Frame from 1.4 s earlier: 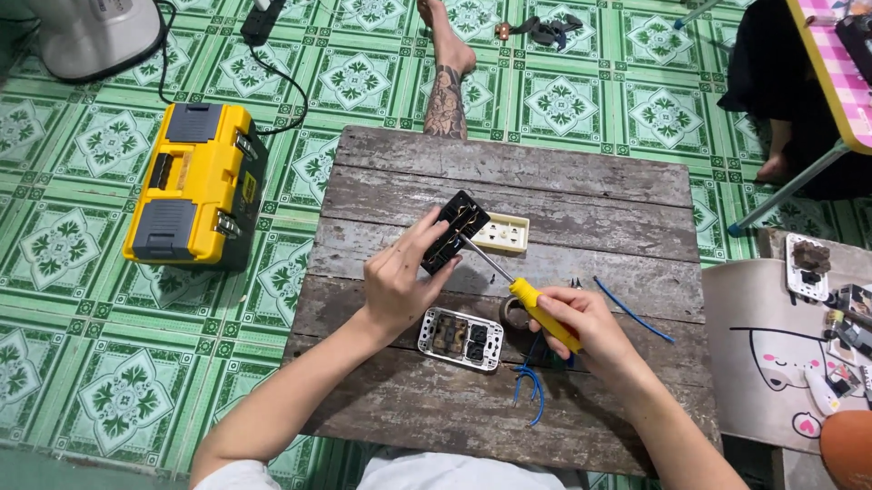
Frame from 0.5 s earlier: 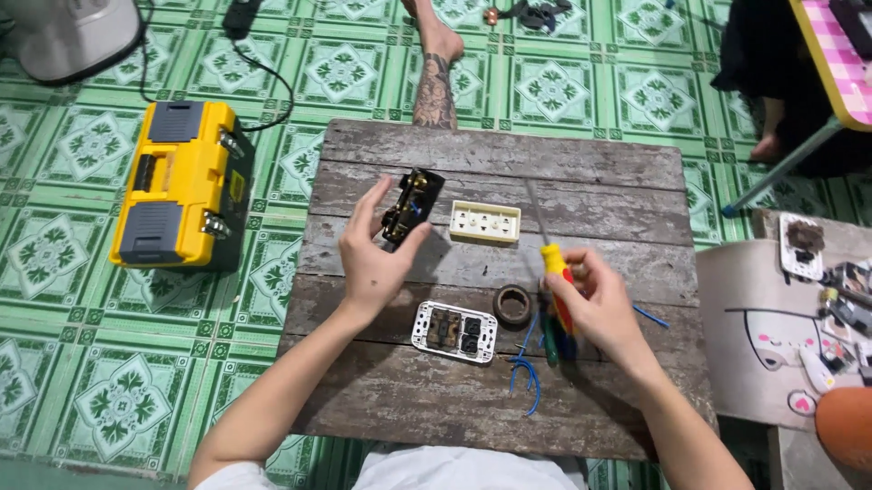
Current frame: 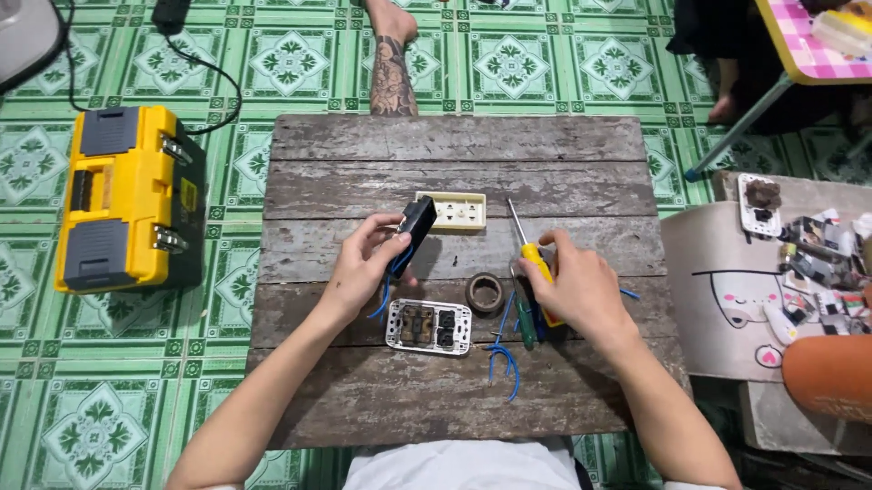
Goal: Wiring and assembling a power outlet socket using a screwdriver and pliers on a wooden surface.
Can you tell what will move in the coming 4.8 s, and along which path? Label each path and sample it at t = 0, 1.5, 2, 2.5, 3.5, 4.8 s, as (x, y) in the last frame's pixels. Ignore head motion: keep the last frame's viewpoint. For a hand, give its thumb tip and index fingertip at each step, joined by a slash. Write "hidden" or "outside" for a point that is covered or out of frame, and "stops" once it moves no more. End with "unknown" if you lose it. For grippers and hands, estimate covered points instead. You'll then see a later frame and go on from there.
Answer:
black socket base with blue wires: (413, 231) (472, 294) (473, 299) (472, 293) (497, 247) (500, 252)
cream socket cover: (452, 211) (448, 216) (442, 208) (441, 200) (494, 266) (447, 236)
left hand: (407, 237)/(405, 220) (433, 225)/(429, 206) (424, 206)/(422, 192) (438, 220)/(420, 174) (480, 282)/(487, 247) (416, 204)/(456, 196)
right hand: (526, 266)/(546, 249) (498, 312)/(493, 271) (495, 320)/(487, 275) (495, 317)/(489, 271) (510, 288)/(518, 246) (509, 281)/(523, 229)

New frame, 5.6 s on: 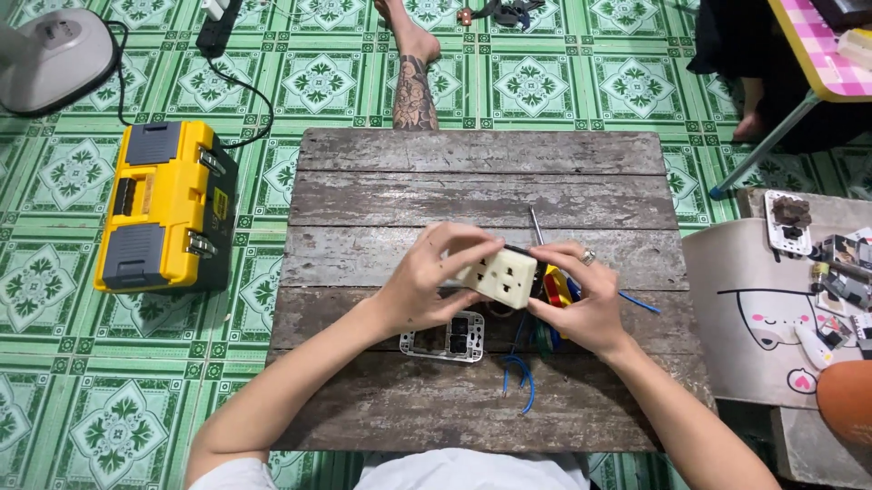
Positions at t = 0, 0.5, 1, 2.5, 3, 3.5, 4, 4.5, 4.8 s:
black socket base with blue wires: (512, 253) (518, 257) hidden (509, 292) (494, 298) (490, 288) (486, 278) (447, 237) (442, 232)
cream socket cover: (495, 274) (502, 279) (503, 284) (497, 288) (488, 293) (487, 291) (482, 300) (439, 237) (436, 219)
left hand: (485, 286)/(503, 245) (491, 290)/(512, 252) (490, 294)/(515, 259) (487, 302)/(510, 254) (476, 281)/(501, 252) (474, 270)/(487, 255) (497, 327)/(491, 263) (450, 249)/(440, 230) (443, 222)/(435, 217)
right hand: (521, 294)/(530, 253) (521, 296)/(528, 261) (517, 298)/(528, 263) (512, 311)/(529, 264) (497, 329)/(517, 262) (498, 322)/(512, 268) (510, 322)/(510, 275) (561, 261)/(554, 244) (557, 288)/(529, 280)

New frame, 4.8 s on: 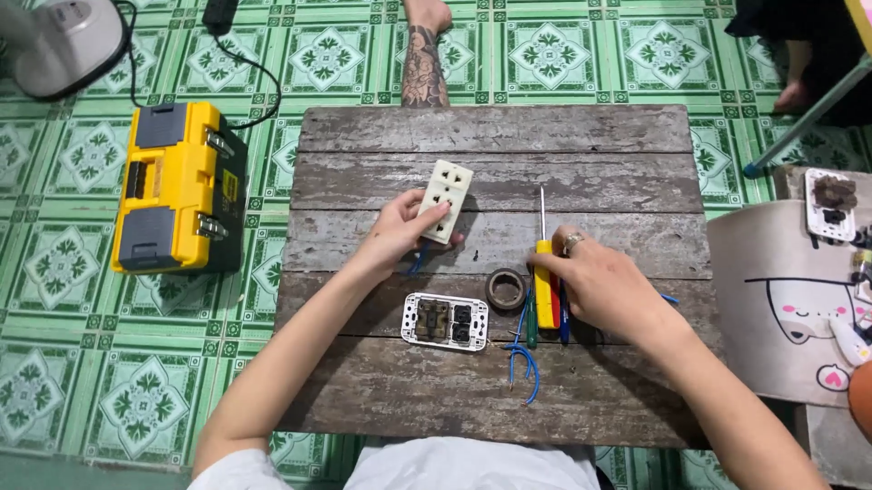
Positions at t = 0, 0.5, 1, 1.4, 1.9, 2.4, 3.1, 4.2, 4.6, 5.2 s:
yellow and red screwdriver: (544, 259) (542, 274) (597, 238) (594, 211) (609, 196) (621, 219) (691, 227) (677, 229) (569, 227) (464, 200)
black socket base with blue wires: (447, 216) (440, 208) (461, 226) (470, 226) (479, 240) (479, 240) (479, 240) (479, 240) hidden hidden
cream socket cover: (443, 201) (440, 205) (461, 219) (466, 219) (478, 234) stops
small dark screw: (476, 255) (476, 255) hidden hidden hidden hidden (517, 269) (514, 266) (507, 231) hidden
left hand: (449, 205)/(442, 199) (449, 247)/(439, 198) (459, 257)/(457, 196) (454, 242)/(450, 199) (481, 261)/(479, 250) (530, 326)/(518, 328) (512, 276)/(515, 274) (511, 270)/(515, 262) (501, 241)/(504, 228) (486, 226)/(500, 210)
right hand: (568, 275)/(539, 266) (555, 264)/(539, 271) (589, 226)/(607, 210) (587, 228)/(605, 225) (599, 215)/(596, 209) (600, 221)/(594, 219) (631, 246)/(636, 227) (609, 245)/(616, 230) (567, 218)/(593, 191) (500, 198)/(509, 170)

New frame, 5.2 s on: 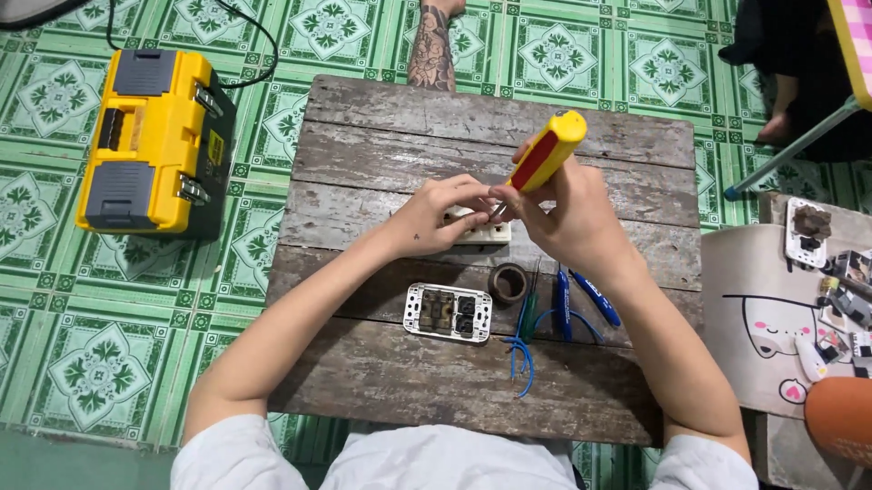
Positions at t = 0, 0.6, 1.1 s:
yellow and red screwdriver: (535, 166) (525, 160) (489, 166)
right hand: (511, 183)/(524, 156) (504, 185)/(516, 161) (495, 203)/(492, 185)

